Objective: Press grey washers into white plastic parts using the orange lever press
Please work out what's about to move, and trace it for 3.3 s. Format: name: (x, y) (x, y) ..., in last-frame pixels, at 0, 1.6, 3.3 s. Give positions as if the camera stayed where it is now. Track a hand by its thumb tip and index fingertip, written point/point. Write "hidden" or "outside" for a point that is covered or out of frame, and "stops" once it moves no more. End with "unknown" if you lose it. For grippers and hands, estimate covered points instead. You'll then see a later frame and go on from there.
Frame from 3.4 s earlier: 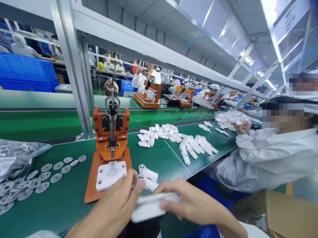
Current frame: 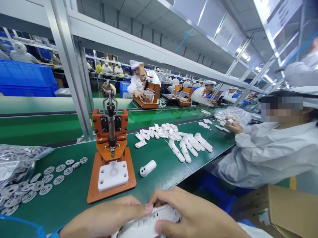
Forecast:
white plastic housing: (148, 169) (94, 216) outside
small flat white plastic plate: hidden (152, 164) (139, 232)
right hand: (156, 226)/(150, 210) (147, 156)/(142, 154) (129, 232)/(136, 234)

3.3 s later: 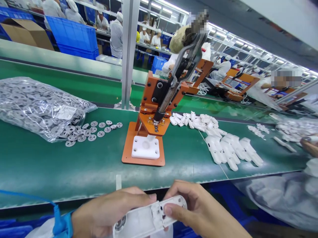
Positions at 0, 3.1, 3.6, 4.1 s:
right hand: (163, 204)/(165, 207) outside outside outside

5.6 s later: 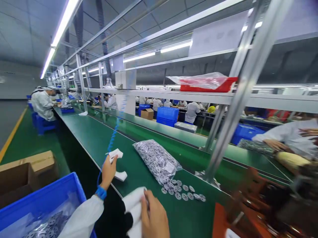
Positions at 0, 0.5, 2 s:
bunch of white plastic housings: (116, 157) (123, 159) hidden
bunch of white plastic housings: (134, 210) (131, 173) hidden
right hand: (139, 188)/(136, 187) (136, 165)/(136, 165) unknown

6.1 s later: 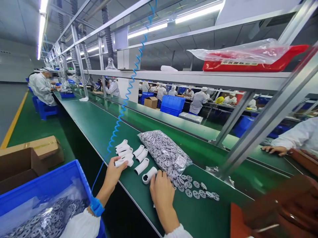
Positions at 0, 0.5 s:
right hand: (156, 175)/(156, 176) (155, 197)/(154, 184)

